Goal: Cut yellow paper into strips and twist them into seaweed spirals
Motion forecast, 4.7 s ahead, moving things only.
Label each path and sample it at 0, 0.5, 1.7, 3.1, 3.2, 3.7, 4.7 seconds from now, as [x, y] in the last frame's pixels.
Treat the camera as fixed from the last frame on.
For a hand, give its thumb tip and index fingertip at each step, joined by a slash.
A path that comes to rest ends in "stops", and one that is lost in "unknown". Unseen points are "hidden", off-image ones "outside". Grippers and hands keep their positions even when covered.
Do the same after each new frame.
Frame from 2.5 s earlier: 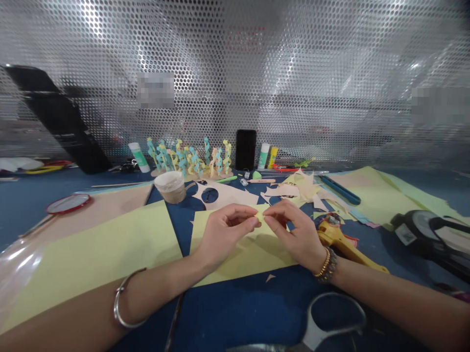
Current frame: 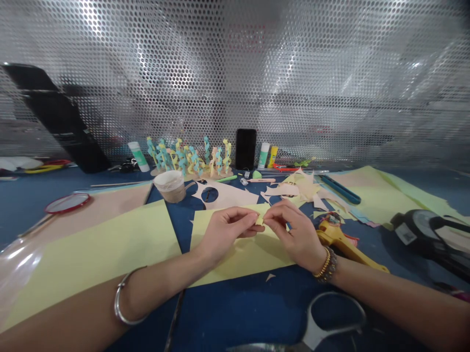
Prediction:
left hand: [258, 214]/[258, 217] [261, 219]/[258, 211] [262, 222]/[260, 210] [258, 219]/[258, 211] [258, 219]/[257, 208] [259, 218]/[258, 214] [262, 223]/[256, 213]

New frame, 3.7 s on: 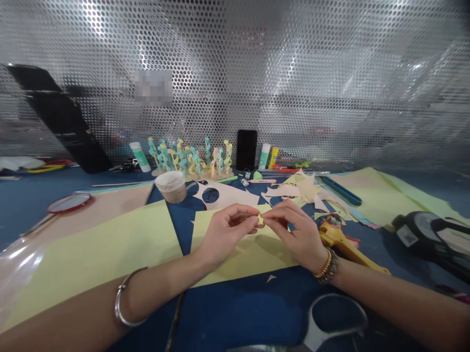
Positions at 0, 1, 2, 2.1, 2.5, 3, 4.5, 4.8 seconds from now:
small twisted yellow paper strip: [261, 219] [261, 217] [261, 217] [261, 217] [261, 218] [260, 216] [265, 209] [272, 202]
left hand: [260, 219]/[259, 215] [263, 224]/[257, 214] [263, 224]/[259, 216] [263, 224]/[259, 216] [262, 224]/[259, 217] [262, 224]/[260, 215] [259, 212]/[262, 218] [233, 190]/[242, 191]
right hand: [267, 219]/[263, 219] [267, 219]/[266, 221] [268, 220]/[267, 222] [267, 220]/[267, 223] [268, 221]/[267, 224] [267, 221]/[266, 220] [267, 214]/[261, 207] [273, 203]/[269, 201]

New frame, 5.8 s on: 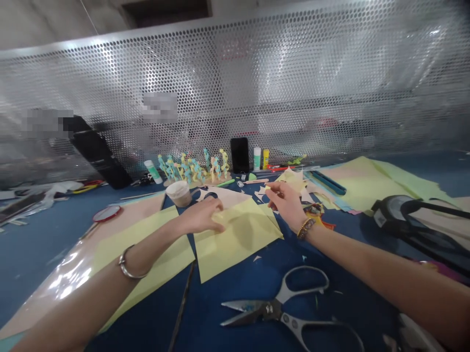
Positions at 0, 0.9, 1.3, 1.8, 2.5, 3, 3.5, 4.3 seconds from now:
small twisted yellow paper strip: [267, 189] [264, 209] [263, 211] [262, 212] [257, 216] hidden hidden [248, 224]
yellow paper sheet: [235, 236] [184, 187] [166, 209] [161, 209] [165, 209] [173, 206] stops
left hand: [225, 229]/[224, 212] [184, 211]/[188, 207] [181, 220]/[189, 203] [178, 217]/[185, 205] [181, 219]/[188, 204] [185, 220]/[194, 206] unknown
right hand: [266, 190]/[266, 188] [262, 214]/[259, 211] [263, 215]/[259, 212] [261, 213]/[256, 213] [254, 220]/[250, 216] [239, 246]/[240, 238] [240, 245]/[244, 247] [240, 234]/[244, 234]

